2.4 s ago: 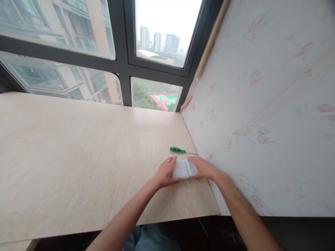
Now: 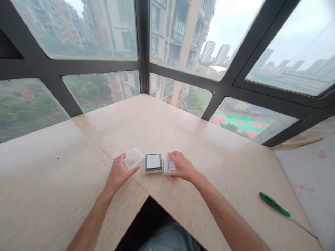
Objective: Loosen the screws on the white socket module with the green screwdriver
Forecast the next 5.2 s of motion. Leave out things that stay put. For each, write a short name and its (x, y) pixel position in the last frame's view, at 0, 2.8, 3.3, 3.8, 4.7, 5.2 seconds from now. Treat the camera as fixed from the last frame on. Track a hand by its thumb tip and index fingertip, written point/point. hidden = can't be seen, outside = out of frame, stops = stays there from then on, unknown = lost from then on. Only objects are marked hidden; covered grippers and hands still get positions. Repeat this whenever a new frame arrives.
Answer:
green screwdriver: (285, 213) (285, 213) (285, 213) (272, 203) (267, 201) (235, 195)
white socket module: (170, 165) (176, 165) (176, 165) (176, 165) (200, 195) (201, 197)
white cover frame: (171, 164) (185, 154) stops
left hand: (138, 165)/(126, 154) (205, 224)/(211, 227) unknown

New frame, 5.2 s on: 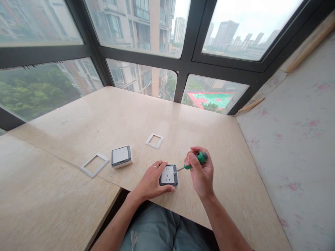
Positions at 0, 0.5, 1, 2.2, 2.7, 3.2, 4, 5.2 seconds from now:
green screwdriver: (189, 165) (189, 167) (187, 165) (177, 161) (179, 165) (175, 174) (179, 170) (178, 171)
right hand: (191, 155)/(192, 151) (185, 158)/(186, 156) (189, 150)/(193, 153) (172, 152)/(176, 149) (172, 151)/(187, 158) (183, 171)/(180, 180) (179, 169)/(172, 159) (182, 167)/(168, 164)

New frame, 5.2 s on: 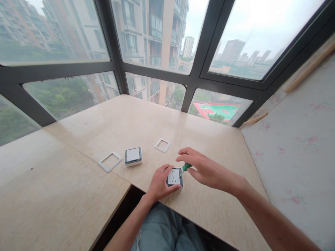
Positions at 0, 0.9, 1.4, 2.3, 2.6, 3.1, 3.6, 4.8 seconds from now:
right hand: (188, 167)/(176, 163) (191, 159)/(186, 159) (187, 157)/(189, 160) (182, 156)/(190, 155) (188, 166)/(177, 160) (190, 164)/(179, 162) (191, 160)/(183, 157) (184, 161)/(179, 153)

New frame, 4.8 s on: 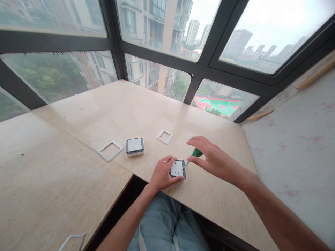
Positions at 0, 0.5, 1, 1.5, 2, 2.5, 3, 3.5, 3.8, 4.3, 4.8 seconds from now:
green screwdriver: (195, 155) (192, 161) (198, 157) (189, 167) (224, 179) (224, 174) (224, 171) (220, 167) (212, 161) (201, 162) (196, 159)
right hand: (192, 154)/(187, 145) (195, 161)/(184, 151) (198, 147)/(198, 141) (186, 167)/(185, 168) (185, 169)/(185, 171) (184, 169)/(185, 170) (184, 169)/(186, 170) (184, 170)/(185, 170) (185, 170)/(186, 171) (203, 141)/(201, 142) (204, 141)/(202, 141)

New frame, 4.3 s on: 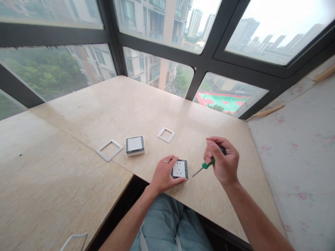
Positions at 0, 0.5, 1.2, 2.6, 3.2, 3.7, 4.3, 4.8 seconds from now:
green screwdriver: (206, 165) (201, 161) (200, 161) (201, 162) (200, 162) (221, 159) (218, 169) (214, 161)
right hand: (208, 141)/(207, 142) (209, 141)/(208, 141) (205, 143)/(204, 142) (212, 163)/(201, 160) (204, 161)/(199, 155) (208, 154)/(208, 152) (187, 169)/(188, 172) (187, 171)/(188, 170)

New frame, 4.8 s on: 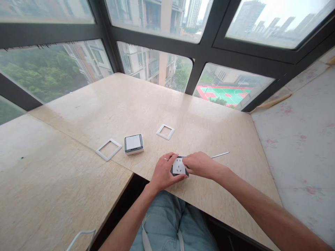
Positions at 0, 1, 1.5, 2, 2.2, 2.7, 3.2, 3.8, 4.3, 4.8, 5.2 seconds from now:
green screwdriver: (214, 157) (217, 159) (217, 158) (215, 156) (223, 155) (181, 143) (185, 143) (182, 158) (180, 161) (174, 154) (172, 157)
small metal screw: hidden hidden hidden hidden (185, 162) (161, 138) (155, 136) stops
left hand: (185, 177)/(179, 155) (186, 177)/(179, 156) (186, 177)/(179, 156) (186, 178)/(179, 156) (187, 178)/(179, 156) (188, 179)/(179, 155) (188, 180)/(179, 154) (183, 179)/(173, 151) (182, 178)/(173, 151) (184, 177)/(175, 155) (185, 179)/(175, 155)
right hand: (186, 168)/(187, 167) (187, 167)/(189, 167) (187, 166)/(188, 167) (187, 170)/(188, 168) (188, 162)/(189, 164) (166, 140)/(165, 140) (169, 136)/(169, 138) (189, 137)/(190, 153) (184, 143)/(184, 159) (167, 143)/(170, 146) (174, 149)/(176, 153)

